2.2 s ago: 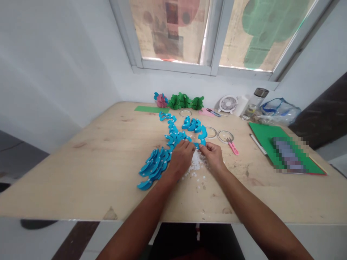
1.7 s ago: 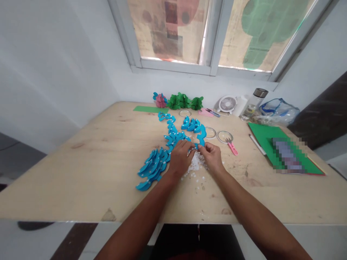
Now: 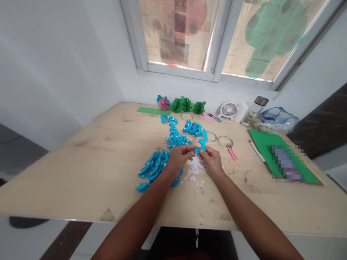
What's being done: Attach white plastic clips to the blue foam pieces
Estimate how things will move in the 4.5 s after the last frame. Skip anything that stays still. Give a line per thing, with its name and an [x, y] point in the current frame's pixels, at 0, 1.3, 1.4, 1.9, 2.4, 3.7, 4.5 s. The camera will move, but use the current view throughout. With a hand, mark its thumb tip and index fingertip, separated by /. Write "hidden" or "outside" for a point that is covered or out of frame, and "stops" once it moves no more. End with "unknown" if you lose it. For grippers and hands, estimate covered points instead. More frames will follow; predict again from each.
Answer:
chain of curved blue foam pieces: [203, 142] [197, 144] [197, 144] [196, 144] [197, 144] [196, 145] [200, 143]

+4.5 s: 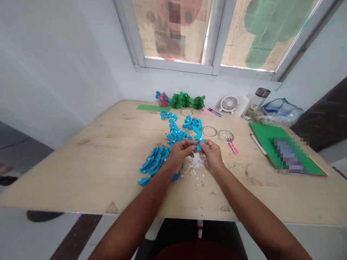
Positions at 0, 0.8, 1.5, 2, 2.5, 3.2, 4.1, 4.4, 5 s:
curved blue foam piece: [176, 177] [176, 177] [176, 177] [176, 177] [176, 177] [176, 177] [179, 167] [189, 152] [192, 152]
left hand: [196, 147]/[196, 146] [198, 151]/[199, 146] [197, 150]/[198, 144] [196, 149]/[197, 144] [197, 148]/[197, 141] [158, 157]/[158, 156] [180, 162]/[177, 165] [192, 147]/[189, 144] [192, 144]/[192, 144]

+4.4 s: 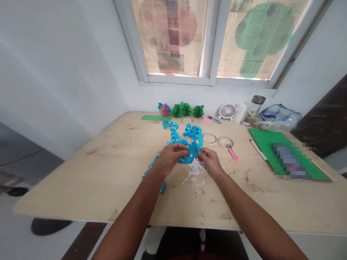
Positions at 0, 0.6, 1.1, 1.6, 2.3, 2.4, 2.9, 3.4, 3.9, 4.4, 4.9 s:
chain of curved blue foam pieces: [199, 144] [197, 143] [196, 145] stops
left hand: [190, 154]/[188, 151] [191, 150]/[191, 151] [191, 150]/[190, 151] [191, 149]/[190, 150] [190, 149]/[190, 150] [190, 149]/[189, 150] [190, 149]/[187, 148] [191, 150]/[190, 146] stops

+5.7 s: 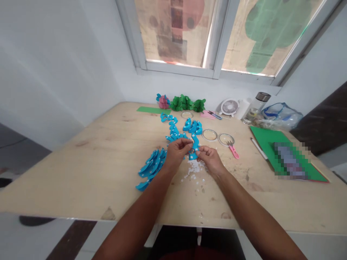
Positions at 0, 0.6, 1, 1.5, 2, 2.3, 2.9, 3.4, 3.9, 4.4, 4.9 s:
chain of curved blue foam pieces: [195, 144] [192, 145] [192, 144] [191, 145] [193, 142] [193, 143] [190, 145] [190, 145] [189, 146] [187, 147] [199, 139]
curved blue foam piece: [193, 156] [191, 158] [191, 159] [189, 159] [190, 158] [190, 159] [188, 160] [188, 161] [187, 161] [186, 164] [194, 152]
left hand: [194, 145]/[192, 144] [190, 146]/[188, 142] [191, 143]/[190, 138] [192, 143]/[188, 137] [194, 147]/[189, 137] [194, 146]/[189, 137] [190, 142]/[186, 139] [188, 142]/[186, 140] [187, 142]/[184, 140] [183, 140]/[182, 142] [191, 141]/[189, 144]
right hand: [196, 152]/[196, 154] [193, 154]/[193, 156] [193, 154]/[194, 156] [192, 154]/[194, 159] [193, 154]/[195, 158] [193, 154]/[194, 158] [190, 155]/[192, 159] [190, 156]/[191, 160] [189, 157]/[191, 160] [188, 159]/[191, 162] [198, 149]/[198, 151]

